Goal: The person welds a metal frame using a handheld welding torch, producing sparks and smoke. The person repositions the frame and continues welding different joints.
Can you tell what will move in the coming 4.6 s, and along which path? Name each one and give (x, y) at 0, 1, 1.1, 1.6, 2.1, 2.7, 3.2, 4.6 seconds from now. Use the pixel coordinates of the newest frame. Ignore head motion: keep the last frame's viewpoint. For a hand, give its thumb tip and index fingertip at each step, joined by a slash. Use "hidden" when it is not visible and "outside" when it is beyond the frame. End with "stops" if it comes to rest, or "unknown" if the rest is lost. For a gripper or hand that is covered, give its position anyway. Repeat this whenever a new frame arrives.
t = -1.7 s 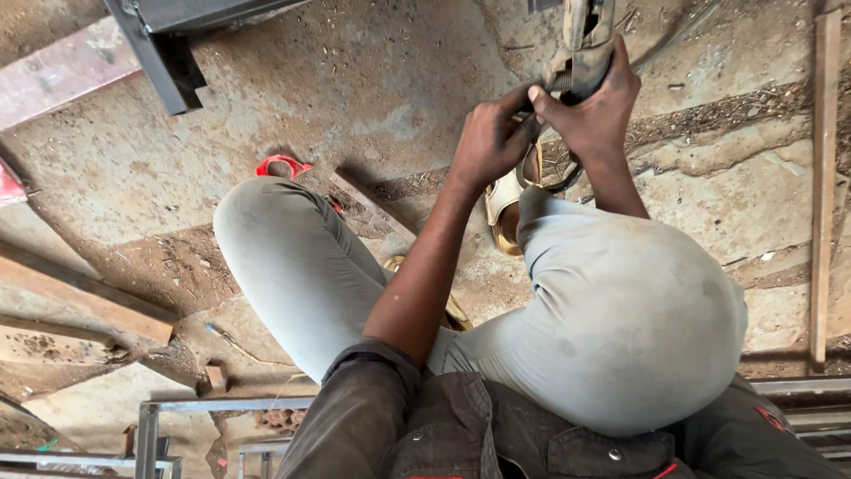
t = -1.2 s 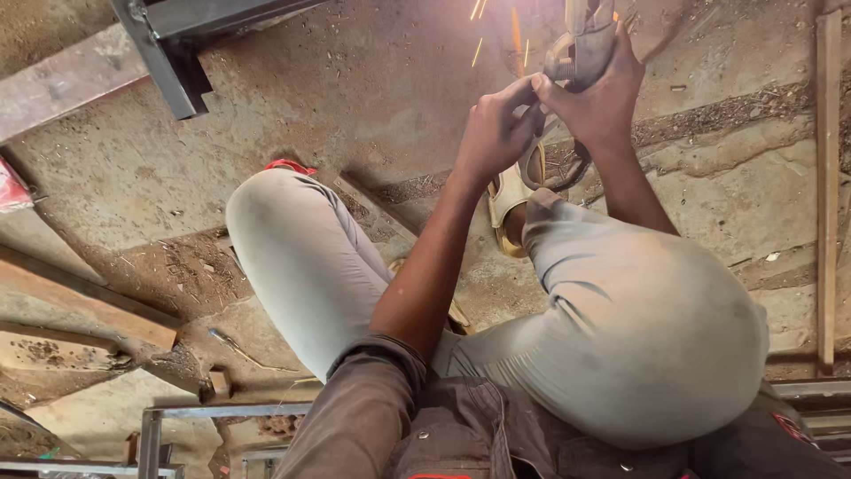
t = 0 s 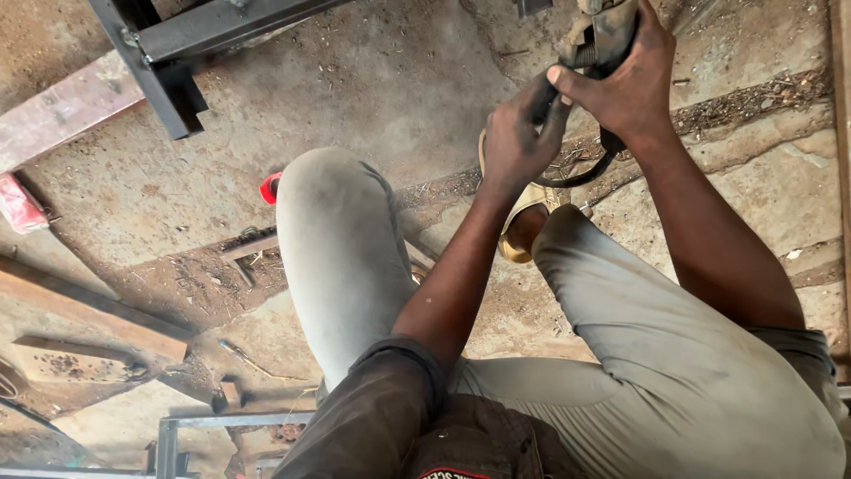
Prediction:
welding electrode holder with black cable: (602, 43) (589, 42) (588, 42) (582, 47) (581, 49) (579, 41) (580, 43) (582, 66)
left hand: (565, 94)/(558, 69) (554, 92)/(547, 67) (553, 94)/(548, 65) (549, 93)/(544, 69) (549, 93)/(541, 64) (545, 92)/(539, 62) (547, 93)/(541, 67) (549, 114)/(541, 84)
right hand: (560, 72)/(598, 18) (545, 73)/(584, 16) (544, 75)/(583, 19) (537, 79)/(579, 14) (532, 78)/(582, 12) (534, 70)/(579, 31) (539, 75)/(579, 20) (541, 94)/(583, 52)

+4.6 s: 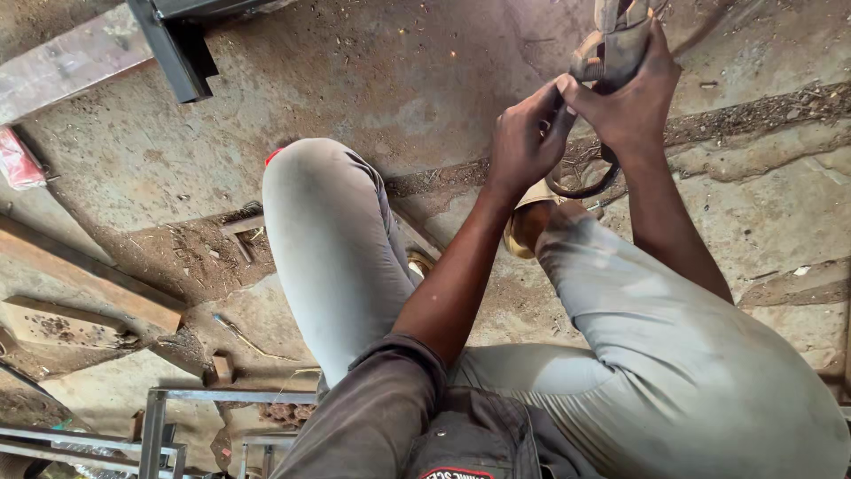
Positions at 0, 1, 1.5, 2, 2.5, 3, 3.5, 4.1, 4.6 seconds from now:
welding electrode holder with black cable: (613, 56) (612, 55) (617, 53) (613, 48) (612, 42) (610, 38) (609, 39) (610, 33) (609, 29)
left hand: (573, 104)/(568, 73) (568, 102)/(566, 75) (572, 98)/(568, 67) (571, 95)/(569, 64) (571, 91)/(564, 57) (568, 86)/(564, 55) (566, 86)/(562, 57) (564, 82)/(561, 52) (570, 74)/(563, 47)
right hand: (567, 83)/(615, 42) (560, 76)/(607, 18) (565, 72)/(610, 29) (564, 66)/(610, 19) (565, 67)/(609, 22) (560, 60)/(606, 15) (558, 62)/(609, 3) (562, 58)/(607, 6) (565, 53)/outside

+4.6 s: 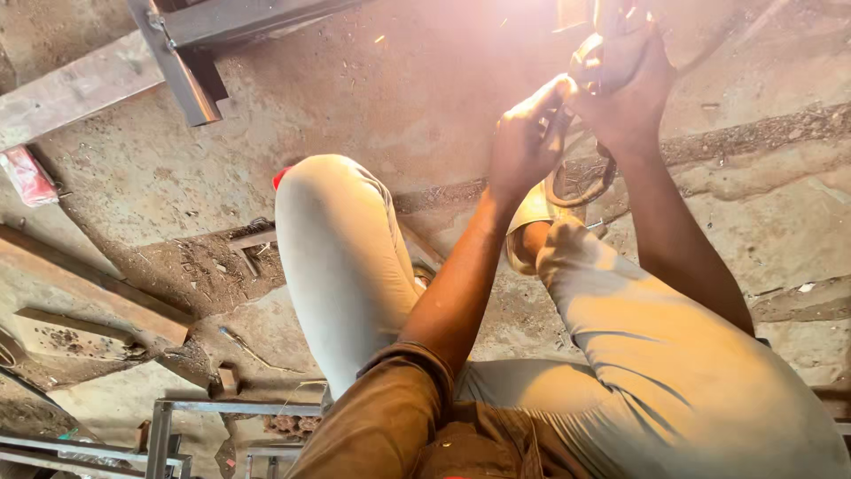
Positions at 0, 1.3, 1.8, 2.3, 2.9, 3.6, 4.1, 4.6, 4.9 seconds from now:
welding electrode holder with black cable: (610, 59) (527, 68) (499, 58) (499, 54) (498, 55) (506, 60) stops
left hand: (572, 102)/(566, 75) (510, 123)/(501, 106) (479, 119)/(463, 93) (480, 119)/(460, 84) (478, 122)/(461, 90) stops
right hand: (567, 81)/(615, 26) (488, 109)/(534, 23) (462, 93)/(493, 29) (465, 81)/(497, 32) (467, 85)/(497, 43) (469, 91)/(498, 25) (467, 85)/(511, 14) (471, 85)/(502, 39) (467, 89)/(508, 18)

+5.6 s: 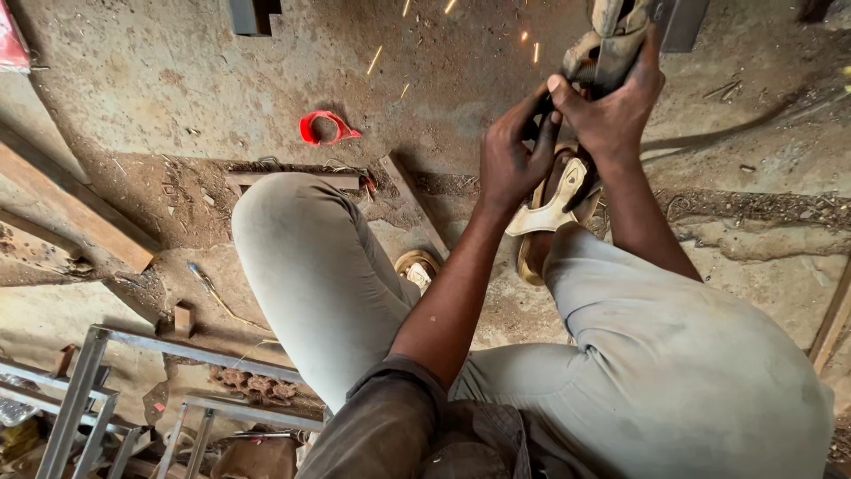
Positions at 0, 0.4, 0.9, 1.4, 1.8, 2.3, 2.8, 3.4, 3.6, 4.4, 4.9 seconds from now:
right hand: (551, 95)/(625, 22) (547, 83)/(606, 30) (552, 84)/(605, 39) (558, 78)/(622, 26) (554, 82)/(610, 28) (557, 79)/(610, 32) (554, 80)/(598, 38) (550, 76)/(604, 35) (551, 81)/(602, 41) (556, 73)/(618, 21) (555, 74)/(617, 18)

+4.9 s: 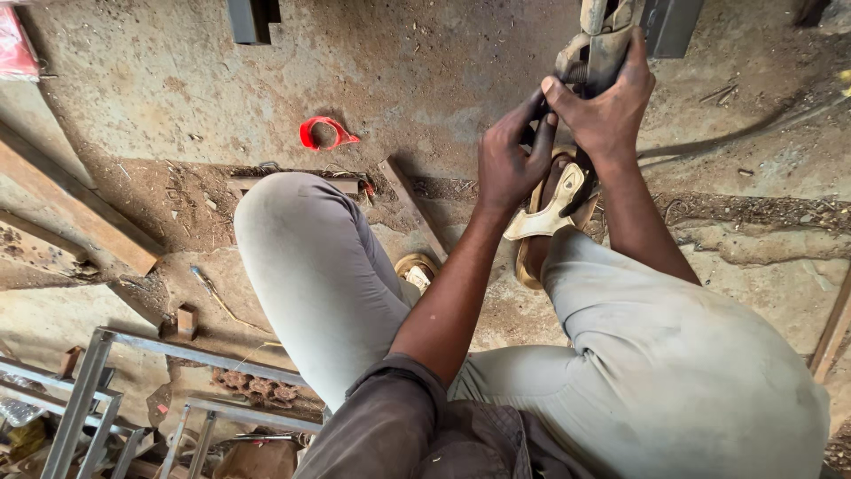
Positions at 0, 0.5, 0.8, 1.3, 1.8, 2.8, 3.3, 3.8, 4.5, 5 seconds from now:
right hand: (548, 80)/(609, 25) (542, 85)/(593, 31) (538, 81)/(593, 33) (546, 86)/(594, 35) (549, 81)/(600, 36) (550, 80)/(601, 33) (551, 80)/(598, 37) (543, 81)/(597, 23) (542, 78)/(591, 33) (546, 77)/(597, 27)

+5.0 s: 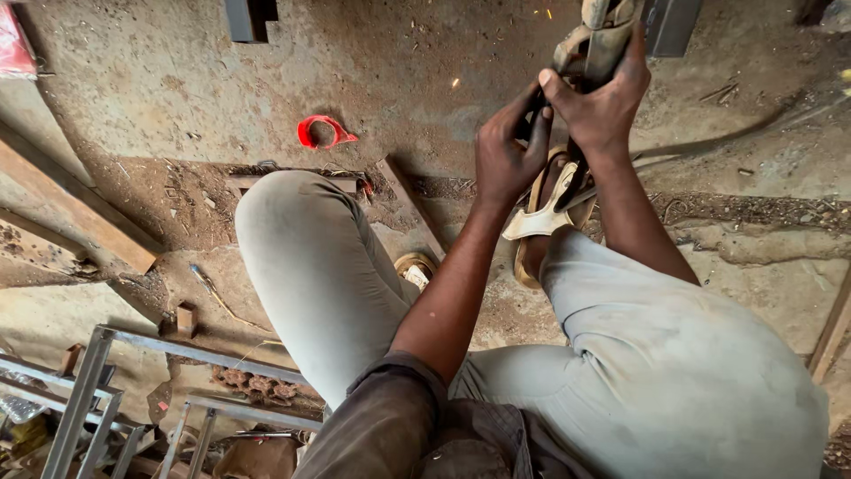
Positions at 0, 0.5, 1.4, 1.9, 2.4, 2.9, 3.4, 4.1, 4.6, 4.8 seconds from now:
welding electrode holder with black cable: (596, 55) (592, 56) (654, 59) (697, 34) (690, 29) (685, 22) (691, 25) (652, 17) (668, 12) (686, 26)
left hand: (546, 110)/(536, 79) (547, 114)/(537, 82) (618, 122)/(603, 65) (648, 102)/(640, 44) (649, 91)/(639, 32) (630, 74)/(621, 47) (639, 62)/(641, 15) (613, 68)/(608, 43) (619, 63)/(610, 29) (625, 60)/(625, 25)
right hand: (545, 77)/(597, 27) (543, 73)/(620, 25) (638, 73)/(701, 16) (729, 30)/outside (709, 23)/outside (689, 17)/outside (728, 16)/outside (639, 22)/outside (647, 18)/outside (716, 5)/outside

